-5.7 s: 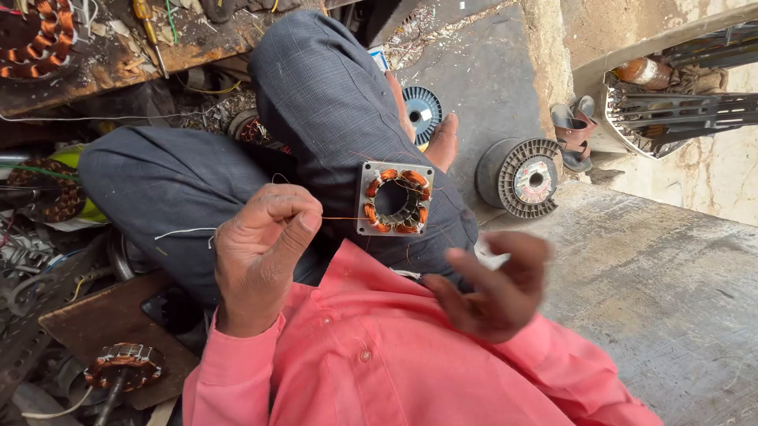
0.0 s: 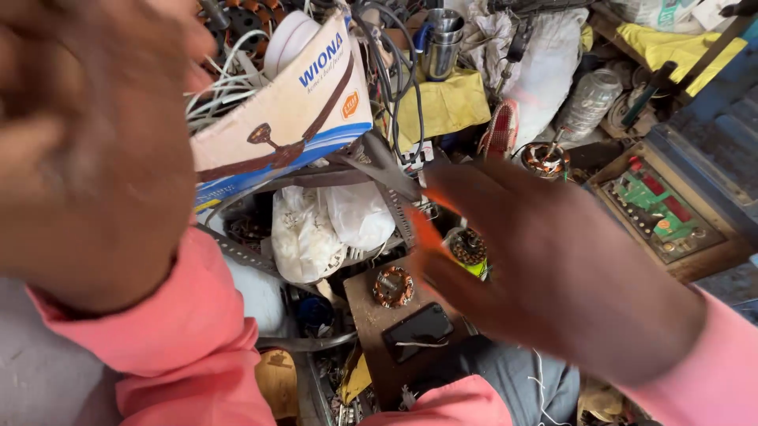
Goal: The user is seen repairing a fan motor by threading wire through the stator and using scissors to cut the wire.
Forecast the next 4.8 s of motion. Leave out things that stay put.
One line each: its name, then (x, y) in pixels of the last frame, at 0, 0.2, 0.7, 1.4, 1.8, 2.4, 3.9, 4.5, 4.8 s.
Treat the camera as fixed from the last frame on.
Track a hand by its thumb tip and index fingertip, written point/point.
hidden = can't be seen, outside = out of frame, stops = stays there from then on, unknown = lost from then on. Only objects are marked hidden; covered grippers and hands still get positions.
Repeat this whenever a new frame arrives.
orange-handled scissors: (415, 199) (348, 138) (330, 80) (546, 355) outside outside outside outside outside
thin white insulation sleeve: hidden (236, 52) (403, 93) (519, 243) outside outside outside outside outside
right hand: (427, 266)/(436, 180) (364, 204)/(363, 124) (335, 134)/(340, 66) (552, 385)/(543, 328) outside outside outside outside outside

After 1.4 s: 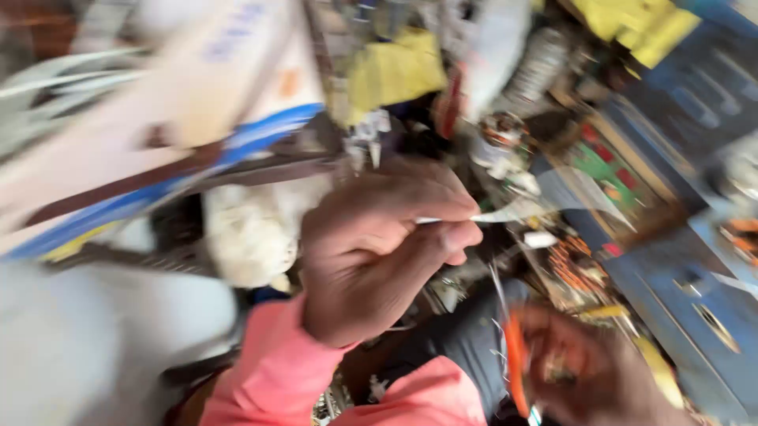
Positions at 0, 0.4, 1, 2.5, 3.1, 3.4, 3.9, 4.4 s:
orange-handled scissors: (514, 349) outside outside outside outside outside outside outside
thin white insulation sleeve: (509, 213) outside outside outside outside outside outside outside
left hand: (464, 239)/(471, 218) outside outside outside outside outside outside outside
right hand: (520, 378)/(511, 323) outside outside outside outside outside outside outside

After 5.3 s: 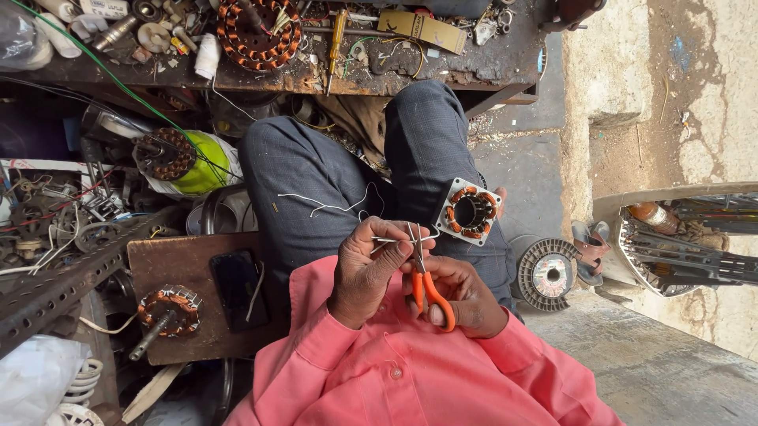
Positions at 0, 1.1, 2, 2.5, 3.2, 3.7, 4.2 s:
orange-handled scissors: (424, 282) (476, 307) (476, 301) (506, 298) (536, 261) stops
thin white insulation sleeve: (403, 239) (381, 72) (388, 40) (466, 275) hidden hidden (518, 273)
left hand: (406, 244)/(403, 241) (364, 75)/(360, 69) (394, 44)/(393, 43) (457, 308)/(475, 270) (470, 254)/(481, 249) (491, 265)/(501, 253) (509, 256)/(513, 249)
right hand: (435, 317)/(405, 269) (476, 335)/(462, 296) (494, 330)/(491, 327) (462, 320)/(469, 289) (540, 256)/(551, 240) (509, 269)/(513, 254) (534, 265)/(530, 263)

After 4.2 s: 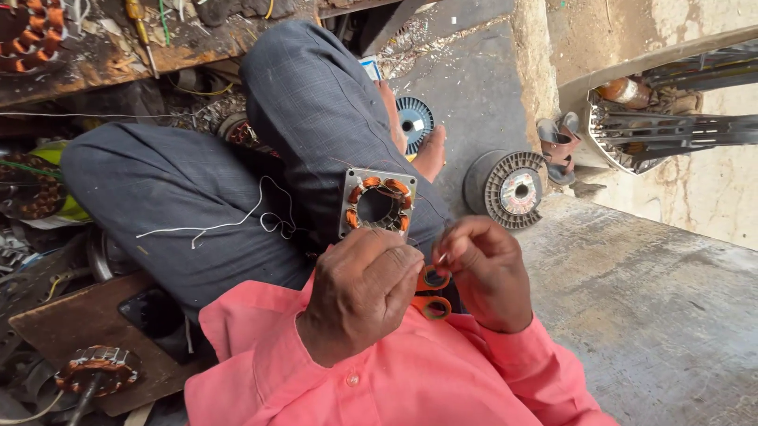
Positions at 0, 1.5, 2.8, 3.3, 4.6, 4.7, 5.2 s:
right hand: (458, 245)/(455, 241) (446, 247)/(453, 232) (437, 256)/(440, 235) (435, 256)/(440, 238) (434, 261)/(427, 244) (427, 265)/(424, 249) (446, 238)/(436, 228)

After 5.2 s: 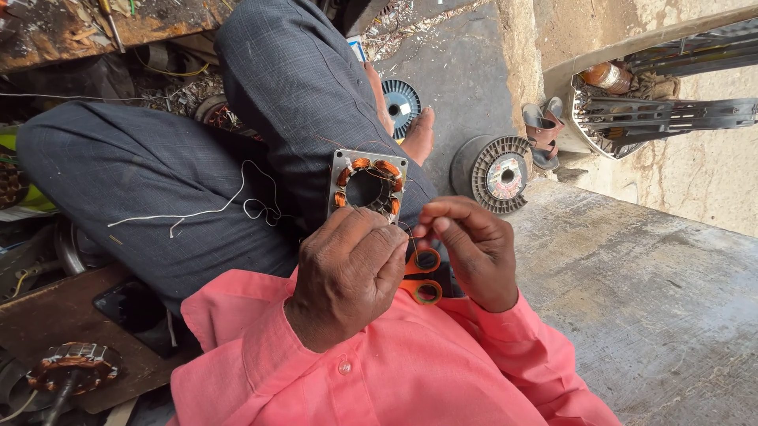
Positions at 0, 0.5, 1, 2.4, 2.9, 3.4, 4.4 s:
left hand: (402, 239)/(400, 235) (404, 235)/(394, 244) (400, 231)/(395, 234) (408, 242)/(405, 215) (396, 242)/(395, 227) (395, 245)/(394, 233) (386, 242)/(386, 224)
right hand: (439, 224)/(429, 214) (432, 231)/(425, 218) (433, 231)/(426, 223) (427, 234)/(419, 225) (428, 235)/(421, 225) (418, 247)/(419, 236) (415, 244)/(417, 235)

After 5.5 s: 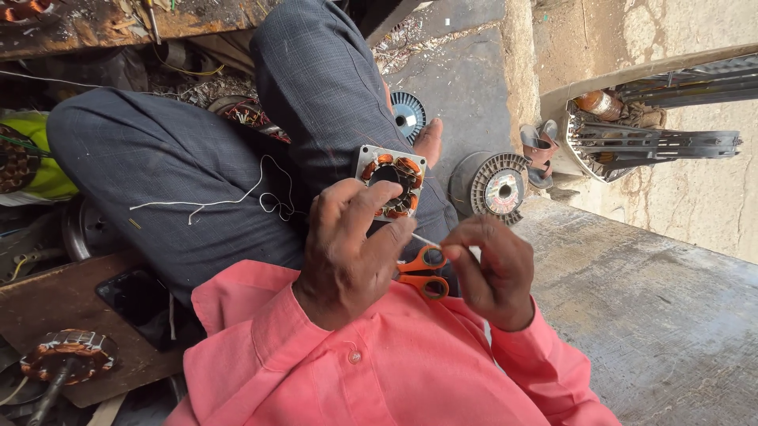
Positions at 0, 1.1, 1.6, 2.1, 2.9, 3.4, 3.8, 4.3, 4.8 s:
thin white insulation sleeve: (426, 241) (412, 217) hidden hidden hidden hidden hidden hidden hidden
left hand: (400, 233)/(412, 217) (371, 186)/(364, 174) (376, 248)/(379, 230) (404, 247)/(398, 210) (371, 250)/(377, 239) (359, 206)/(353, 202) (354, 221)/(339, 215) (348, 232)/(359, 198) (370, 222)/(369, 192)
right hand: (447, 243)/(450, 243) (405, 247)/(397, 230) (391, 214)/(399, 199) (377, 244)/(388, 204) (386, 241)/(385, 222) (386, 235)/(384, 228) (394, 210)/(388, 196) (435, 171)/(440, 144) (453, 193)/(461, 176)

